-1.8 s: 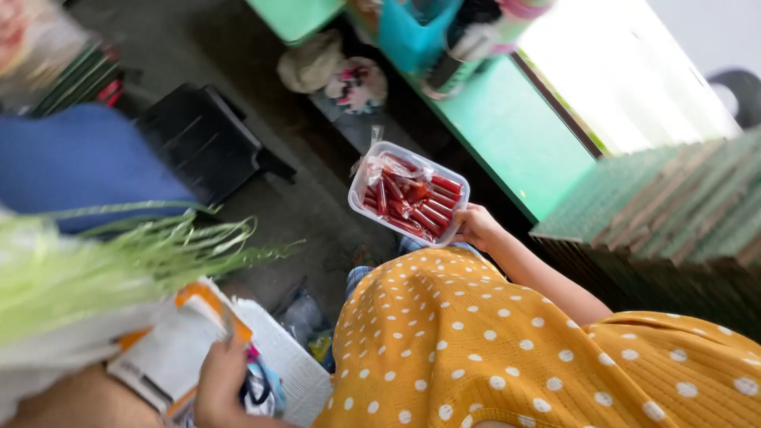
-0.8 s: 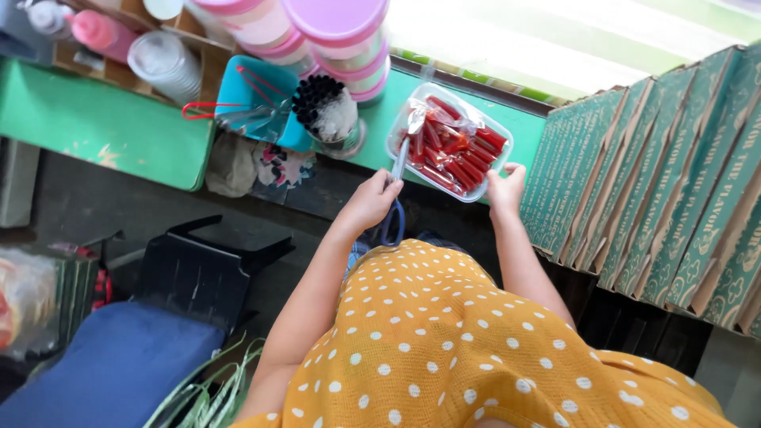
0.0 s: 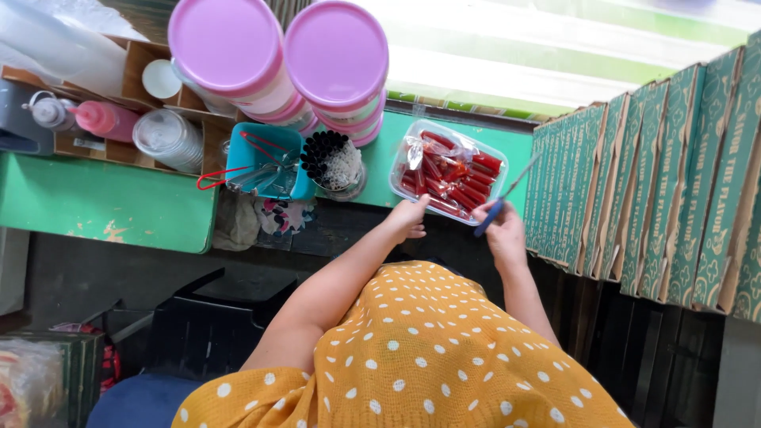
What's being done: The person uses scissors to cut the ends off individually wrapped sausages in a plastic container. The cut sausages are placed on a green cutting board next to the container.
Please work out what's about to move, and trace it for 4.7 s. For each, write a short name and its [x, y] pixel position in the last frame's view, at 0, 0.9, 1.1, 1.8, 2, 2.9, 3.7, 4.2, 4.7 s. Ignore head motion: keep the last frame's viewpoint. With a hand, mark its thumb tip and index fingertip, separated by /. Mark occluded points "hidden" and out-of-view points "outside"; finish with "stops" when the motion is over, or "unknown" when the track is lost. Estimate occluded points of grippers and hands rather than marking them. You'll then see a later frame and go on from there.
clear plastic container of sausages: [448, 172] [448, 172] [448, 172] [448, 172] [448, 172] [448, 183] [308, 288] [202, 301] [86, 233]
blue-handled scissors: [502, 200] [517, 181] [526, 194] [495, 214] [464, 215] [505, 168] [393, 271] [264, 263] [146, 209]
left hand: [428, 194]/[418, 206] [438, 154]/[434, 152] [436, 145]/[430, 143] [430, 157]/[430, 160] [427, 157]/[427, 160] [414, 180]/[415, 180] [281, 279]/[289, 278] [174, 289]/[181, 283] [58, 220]/[75, 217]
right hand: [471, 210]/[483, 205] [493, 179]/[508, 189] [502, 188]/[512, 198] [493, 197]/[477, 219] [463, 213]/[453, 241] [481, 174]/[497, 176] [378, 277]/[381, 277] [250, 286]/[270, 278] [137, 230]/[163, 222]

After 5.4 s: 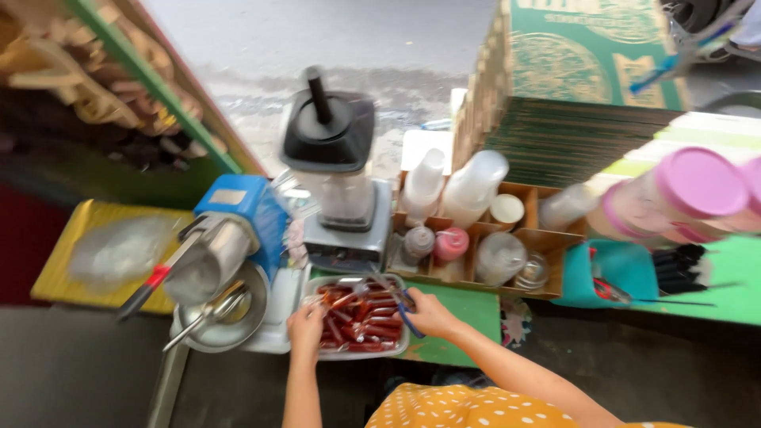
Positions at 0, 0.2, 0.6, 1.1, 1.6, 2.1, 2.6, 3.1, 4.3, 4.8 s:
blue-handled scissors: [398, 300] [403, 304] [427, 305] [379, 329] [386, 364] [369, 355] [367, 350] [427, 351] [454, 355] [429, 354]
wrapped red sausage: hidden hidden hidden hidden [356, 303] [338, 314] [338, 326] [378, 353] [435, 321] [435, 321]
left hand: [318, 309]/[319, 310] [309, 309]/[302, 311] [323, 309]/[309, 314] [338, 304]/[333, 306] [348, 305]/[349, 302] [348, 316]/[347, 317] [345, 320]/[344, 324] [396, 329]/[397, 335] [363, 323]/[355, 315] [351, 294]/[358, 303]
right hand: [396, 316]/[409, 308] [398, 318]/[415, 308] [424, 318]/[430, 317] [365, 329]/[367, 339] [376, 369]/[370, 387] [362, 361]/[361, 385] [364, 355]/[357, 381] [428, 354]/[411, 377] [445, 353]/[438, 370] [416, 358]/[412, 371]

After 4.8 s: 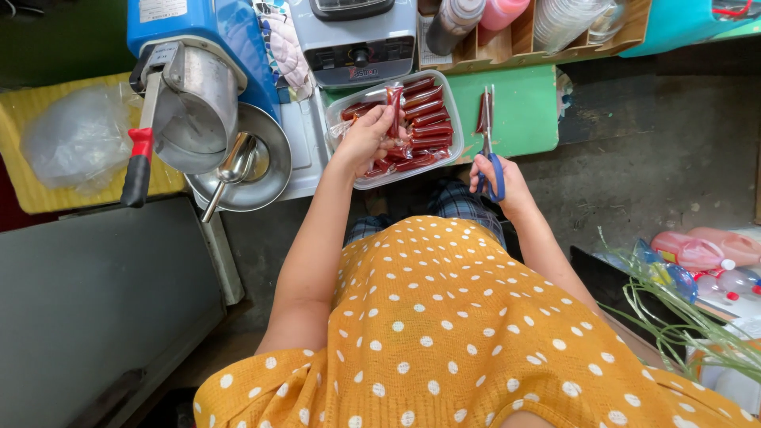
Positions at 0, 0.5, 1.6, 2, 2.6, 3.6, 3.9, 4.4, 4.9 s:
blue-handled scissors: [489, 147] [532, 150] [503, 136] [521, 150] [543, 158] [516, 152] [498, 166] [450, 193] [424, 174]
wrapped red sausage: [394, 114] [479, 112] stops
wrapped red sausage: hidden hidden hidden [443, 145] [501, 122] [503, 111] stops
wrapped red sausage: hidden hidden hidden hidden hidden [390, 116] [426, 112] [428, 124] [423, 125]
left hand: [392, 103]/[401, 113] [496, 131]/[482, 129] [419, 157]/[413, 148] [429, 158]/[428, 141] [506, 95]/[503, 95] [387, 104]/[398, 110] [420, 142]/[420, 117] [399, 147]/[398, 139] [398, 147]/[393, 149]
right hand: [476, 155]/[472, 170] [516, 150]/[509, 168] [488, 140]/[486, 157] [505, 152]/[501, 168] [523, 157]/[519, 172] [498, 155]/[496, 170] [481, 177]/[483, 186] [441, 204]/[446, 219] [415, 182]/[429, 200]

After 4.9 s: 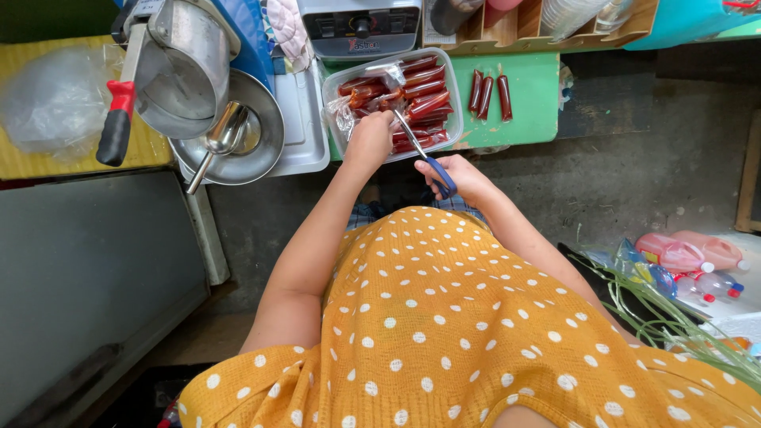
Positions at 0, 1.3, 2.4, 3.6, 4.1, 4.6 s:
blue-handled scissors: [423, 156] [559, 154] [486, 148] [552, 157] [534, 140] [486, 142]
wrapped red sausage: [424, 106] [476, 90] stops
wrapped red sausage: hidden hidden [420, 117] [463, 106] [465, 91] [465, 91]
left hand: [397, 127]/[392, 129] [442, 48]/[447, 71] [411, 116]/[414, 116] [468, 75]/[466, 74] [402, 146]/[392, 134] [412, 111]/[413, 113]
right hand: [414, 163]/[427, 183] [546, 156]/[539, 176] [474, 154]/[473, 173] [538, 158]/[529, 175] [522, 143]/[516, 163] [474, 149]/[471, 168]

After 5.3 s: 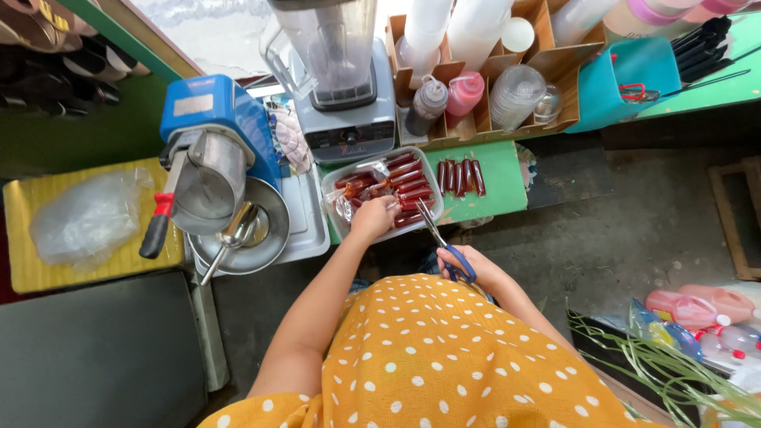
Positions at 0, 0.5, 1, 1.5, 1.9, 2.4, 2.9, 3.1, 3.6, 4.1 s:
blue-handled scissors: [442, 244] [428, 251] [413, 242] [411, 240] [453, 226] [492, 242] [527, 247] [528, 253] [511, 220] [458, 196]
wrapped red sausage: [383, 194] [376, 198] [377, 201] [376, 205] [387, 195] [411, 197] [450, 187] [450, 188] hidden hidden
left hand: [398, 207]/[398, 204] [382, 216]/[378, 212] [383, 215]/[378, 212] [379, 222]/[374, 222] [399, 212]/[389, 204] [406, 211]/[398, 200] [464, 164]/[460, 164] [461, 164]/[458, 168] [452, 150]/[449, 154] [430, 173]/[439, 177]
right hand: [435, 251]/[437, 269] [429, 258]/[432, 277] [411, 240]/[421, 268] [406, 242]/[416, 263] [451, 226]/[451, 251] [493, 244]/[484, 269] [524, 246]/[512, 269] [526, 252]/[514, 275] [506, 220]/[500, 243] [427, 218]/[437, 217]

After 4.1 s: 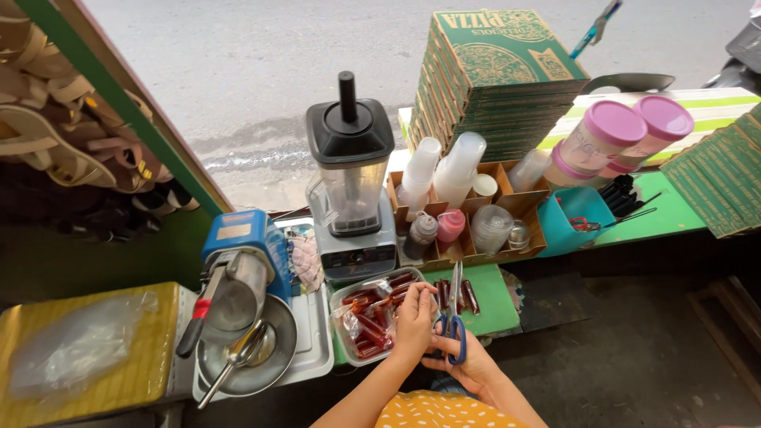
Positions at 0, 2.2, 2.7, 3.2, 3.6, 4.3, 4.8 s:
blue-handled scissors: [453, 313] [496, 305] [508, 297] [495, 283] [421, 282] [450, 265] [472, 289]
wrapped red sausage: hidden hidden hidden hidden [399, 294] [413, 290] [448, 290]
left hand: [426, 291]/[435, 295] [361, 259]/[370, 266] [378, 343]/[377, 337] [381, 327]/[390, 321] [408, 308]/[395, 291] [401, 307]/[400, 311] [397, 308]/[395, 309]
right hand: [427, 334]/[436, 333] [494, 315]/[502, 323] [501, 297]/[496, 307] [474, 298]/[476, 294] [404, 300]/[411, 296] [421, 278]/[431, 275] [445, 300]/[449, 301]

